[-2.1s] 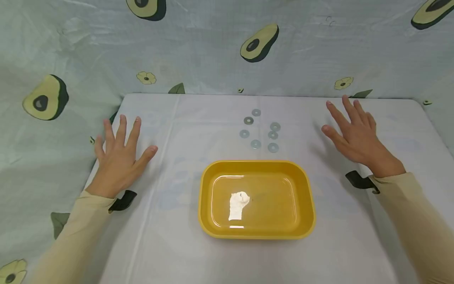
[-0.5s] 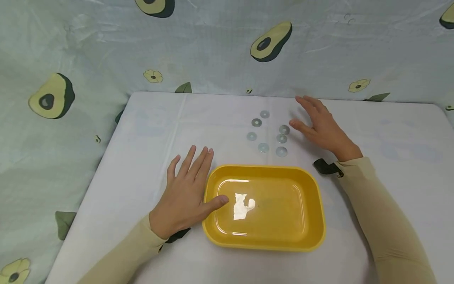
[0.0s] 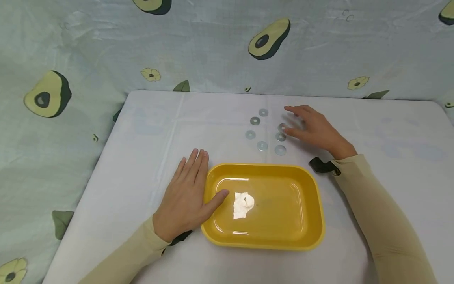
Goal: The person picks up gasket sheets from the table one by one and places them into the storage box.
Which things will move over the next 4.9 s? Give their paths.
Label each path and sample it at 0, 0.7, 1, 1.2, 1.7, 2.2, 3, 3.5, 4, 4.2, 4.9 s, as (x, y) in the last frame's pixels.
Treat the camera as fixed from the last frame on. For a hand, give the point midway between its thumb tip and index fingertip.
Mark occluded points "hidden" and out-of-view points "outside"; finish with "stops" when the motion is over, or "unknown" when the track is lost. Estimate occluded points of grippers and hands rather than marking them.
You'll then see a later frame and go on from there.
silver metal washer: (282, 127) (284, 129) (287, 130) (287, 130) (290, 130) (290, 131) (292, 129) (293, 130) (289, 130) (285, 131) (276, 145)
right hand: (281, 120) (279, 130) (281, 131) (281, 132) (283, 133) (284, 134) (288, 132) (287, 132) (285, 131) (281, 133) (273, 148)

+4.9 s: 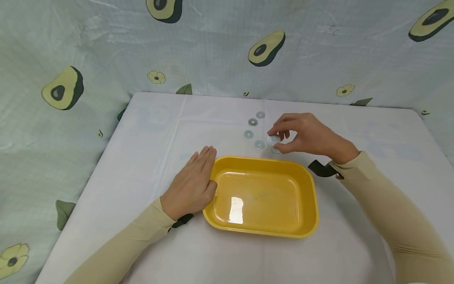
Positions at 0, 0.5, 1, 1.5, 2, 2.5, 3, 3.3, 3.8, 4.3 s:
silver metal washer: (274, 140) (262, 158) (245, 181) (234, 198) (233, 201) (229, 207) stops
right hand: (271, 144) (259, 162) (242, 184) (230, 202) (228, 204) (225, 209) (228, 197) (242, 170) (275, 132) (280, 128)

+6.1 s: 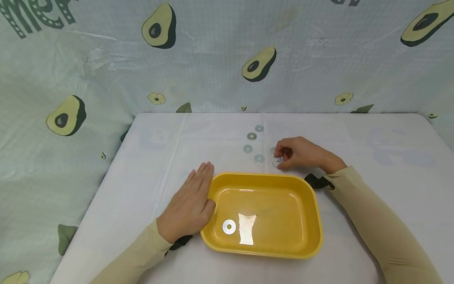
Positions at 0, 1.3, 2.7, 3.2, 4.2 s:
silver metal washer: (277, 162) (279, 163) (278, 153) (269, 160) (242, 191)
right hand: (275, 164) (273, 168) (274, 158) (266, 166) (238, 196)

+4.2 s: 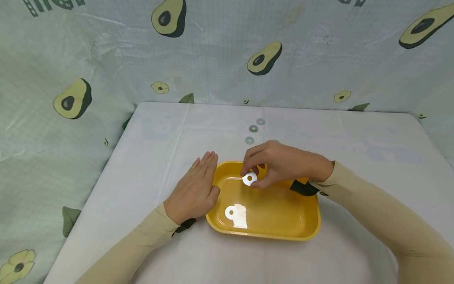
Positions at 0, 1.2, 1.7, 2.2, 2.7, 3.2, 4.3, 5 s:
silver metal washer: (250, 178) (238, 196) (237, 198) stops
right hand: (245, 184) (233, 201) (231, 202) (230, 201) (236, 184) (256, 153) (266, 129) (265, 134)

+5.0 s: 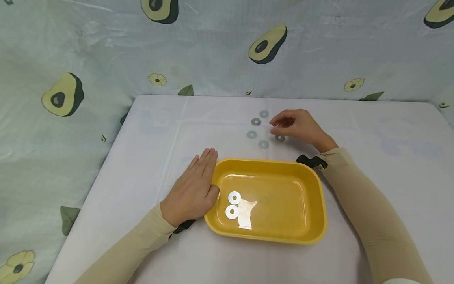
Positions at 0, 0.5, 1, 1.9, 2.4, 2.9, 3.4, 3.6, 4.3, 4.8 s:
right hand: (268, 128) (271, 131) (272, 138) (272, 140) (275, 143) (276, 142) (276, 142) (275, 142) (275, 140) (273, 135)

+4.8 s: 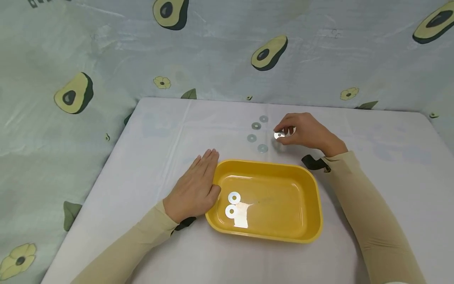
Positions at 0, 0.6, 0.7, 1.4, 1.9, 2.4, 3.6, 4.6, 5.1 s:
silver metal washer: (279, 135) (283, 130) (283, 129) (274, 139) (263, 158) (252, 175) (248, 215) (252, 219) (252, 220)
right hand: (273, 138) (278, 134) (279, 133) (271, 144) (259, 164) (248, 181) (243, 220) (245, 218) (252, 191)

